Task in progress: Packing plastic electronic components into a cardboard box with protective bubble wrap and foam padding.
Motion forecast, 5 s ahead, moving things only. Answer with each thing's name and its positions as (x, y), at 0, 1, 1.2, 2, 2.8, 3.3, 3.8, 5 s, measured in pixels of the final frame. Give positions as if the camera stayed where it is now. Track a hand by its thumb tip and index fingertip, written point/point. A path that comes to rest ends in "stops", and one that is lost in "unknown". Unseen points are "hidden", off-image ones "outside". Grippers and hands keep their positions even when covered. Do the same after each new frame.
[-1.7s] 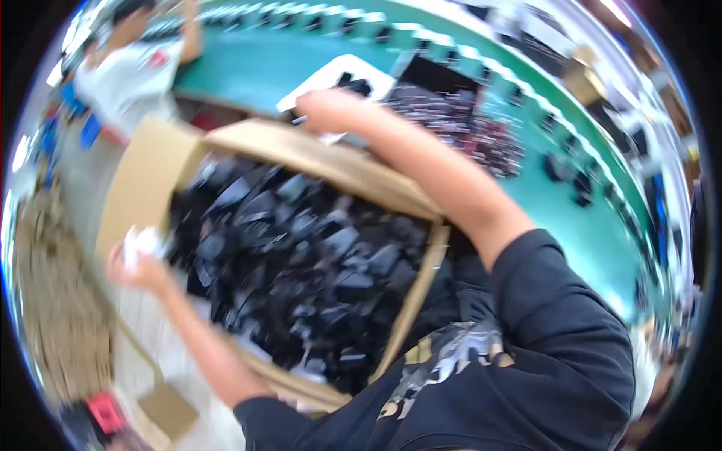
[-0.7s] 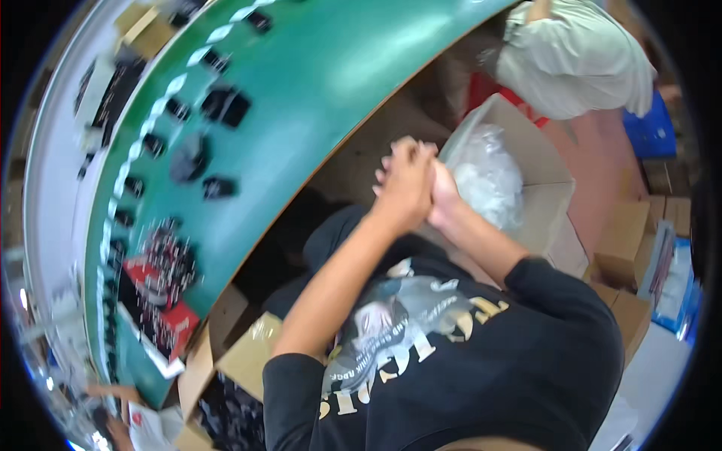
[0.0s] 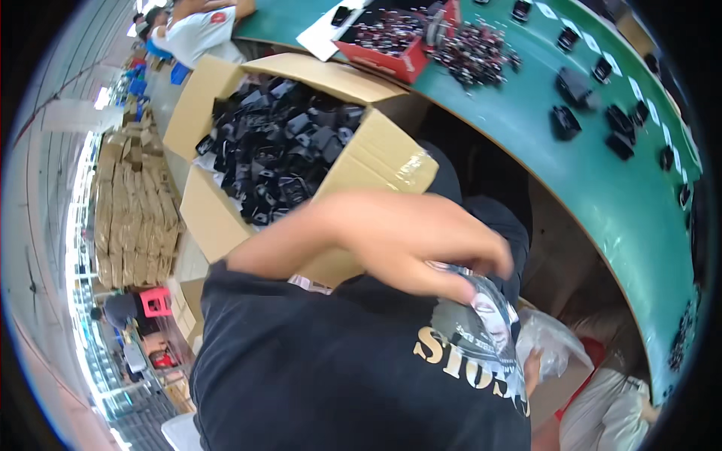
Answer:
bunch of black plastic housings: hidden (295, 176) (295, 176) (290, 177) (292, 176) (272, 167) (257, 154) (623, 172)
left hand: (465, 295)/(485, 273) (325, 228)/(286, 198) (328, 226)/(288, 201) (305, 224)/(284, 187) (306, 213)/(287, 182) (286, 201)/(275, 185) (271, 186)/(260, 183) (607, 186)/(622, 162)
right hand: (535, 333)/(539, 331) (349, 172)/(297, 147) (345, 174)/(296, 147) (317, 176)/(283, 141) (326, 168)/(296, 153) (298, 160)/(276, 138) (281, 154)/(270, 125) (614, 193)/(637, 172)

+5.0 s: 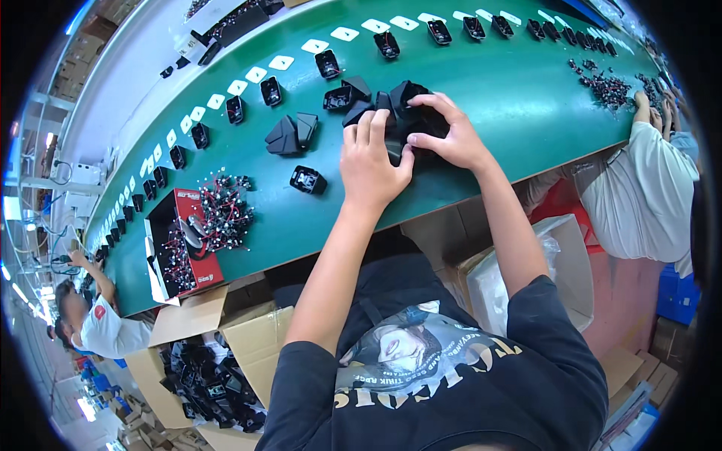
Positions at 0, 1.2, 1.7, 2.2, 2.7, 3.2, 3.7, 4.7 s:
bunch of black plastic housings: hidden (249, 382) (249, 382) (254, 384) (255, 389) (259, 392) (258, 400) (216, 401)
left hand: (402, 147)/(387, 117) (287, 397)/(261, 401) (288, 412)/(253, 405) (275, 402)/(259, 397) (268, 400)/(258, 397) (268, 401)/(268, 397) (268, 404)/(268, 399) (232, 410)/(201, 396)
right hand: (413, 143)/(409, 96) (260, 343)/(227, 338) (261, 348)/(226, 354) (257, 361)/(226, 366) (260, 377)/(239, 375) (264, 381)/(239, 376) (263, 390)/(241, 384) (229, 391)/(205, 382)

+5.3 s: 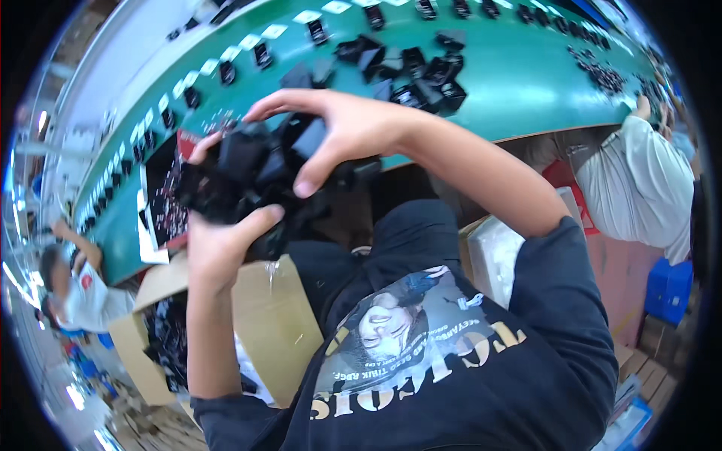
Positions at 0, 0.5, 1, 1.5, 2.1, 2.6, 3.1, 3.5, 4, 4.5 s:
black plastic housing: hidden (322, 118) (322, 118) (322, 118) (322, 118) (322, 118) (322, 118) (342, 132) (323, 132) hidden
bunch of black plastic housings: (257, 175) (472, 60) (469, 73) (460, 87) stops
left hand: (272, 209)/(220, 135) (478, 66)/(461, 22) (471, 94)/(470, 42) (429, 153)/(420, 119) (446, 161)/(467, 136) (454, 163)/(460, 132) (435, 136)/(430, 105) (355, 82)/(326, 63) (306, 258)/(271, 241) (262, 365)/(217, 377)
right hand: (306, 196)/(252, 128) (494, 71)/(486, 39) (499, 52)/(499, 46) (496, 42)/(491, 37) (480, 34)/(469, 21) (481, 23)/(478, 24) (426, 28)/(435, 20) (409, 35)/(394, 29) (349, 60)/(347, 64) (239, 330)/(195, 331)

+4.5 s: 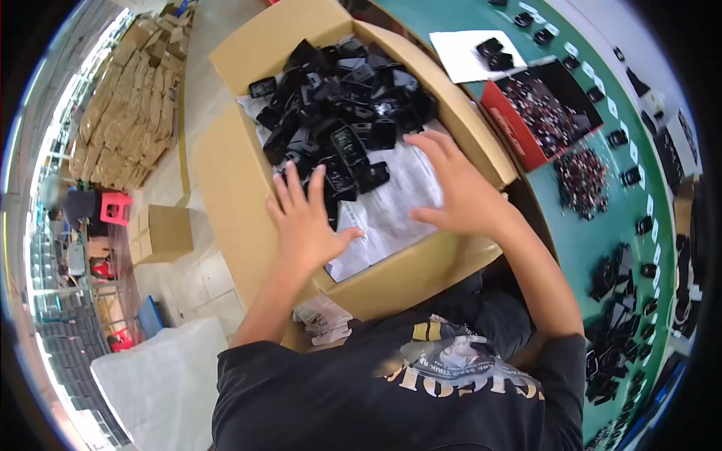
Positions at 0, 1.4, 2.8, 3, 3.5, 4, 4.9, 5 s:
bunch of black plastic housings: (355, 130) (330, 113) (341, 122) (353, 128) (352, 99) (600, 222) (608, 391) (607, 389)
left hand: (349, 217)/(316, 162) (348, 141)/(308, 128) (325, 112)/(323, 105) (342, 110)/(328, 100) (353, 89)/(332, 74) (608, 254)/(608, 198) (586, 410)/(609, 399) (584, 409)/(607, 399)
right hand: (423, 204)/(412, 142) (362, 117)/(331, 87) (333, 106)/(339, 94) (342, 106)/(342, 95) (350, 82)/(353, 66) (595, 230)/(619, 201) (600, 401)/(608, 398) (601, 399)/(607, 399)

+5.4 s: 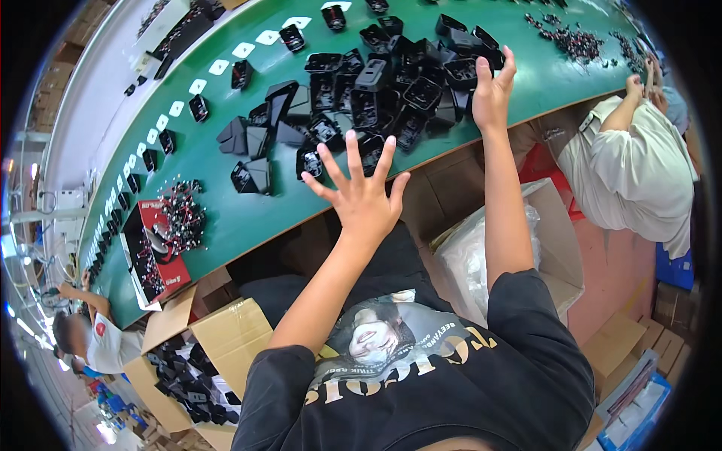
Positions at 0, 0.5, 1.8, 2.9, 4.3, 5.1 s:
black plastic housing: hidden hidden (194, 355) (150, 311) (282, 194) (284, 201)
handful of black plastic housings: hidden hidden (199, 373) (209, 360) (192, 389) (196, 391)
left hand: (406, 175)/(392, 137) (388, 162)/(359, 125) (215, 365)/(202, 364) (215, 354)/(203, 352) (214, 382)/(205, 375) (211, 398)/(194, 376)
right hand: (476, 61)/(501, 49) (429, 81)/(490, 59) (235, 334)/(212, 341) (195, 300)/(170, 306) (289, 231)/(283, 227) (288, 233)/(282, 229)

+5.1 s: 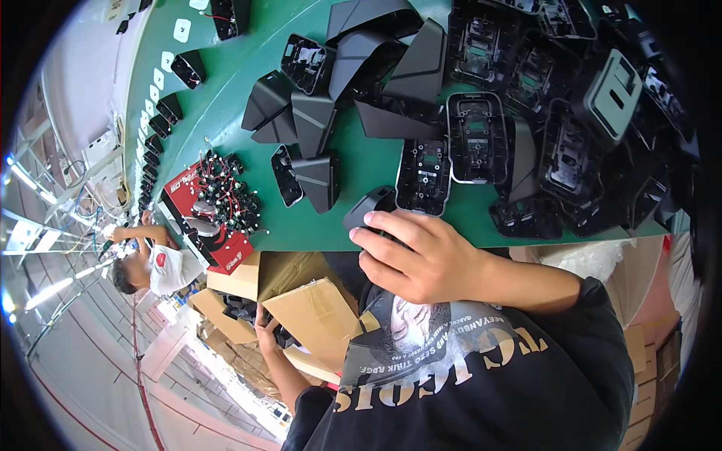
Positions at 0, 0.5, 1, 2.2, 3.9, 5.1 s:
black plastic housing: (372, 212) (355, 246) (348, 288) (360, 298) (360, 298) hidden
handful of black plastic housings: (262, 318) (256, 294) (271, 235) (265, 251) (265, 251) hidden
left hand: (276, 322)/(259, 300) (278, 290)/(238, 265) (305, 183)/(246, 163) (363, 198)/(280, 200) outside (309, 303)/(293, 307)
right hand: (375, 254)/(368, 253) (386, 229)/(375, 229) (384, 220)/(363, 211) (382, 196)/(369, 183) outside (260, 278)/(230, 262)

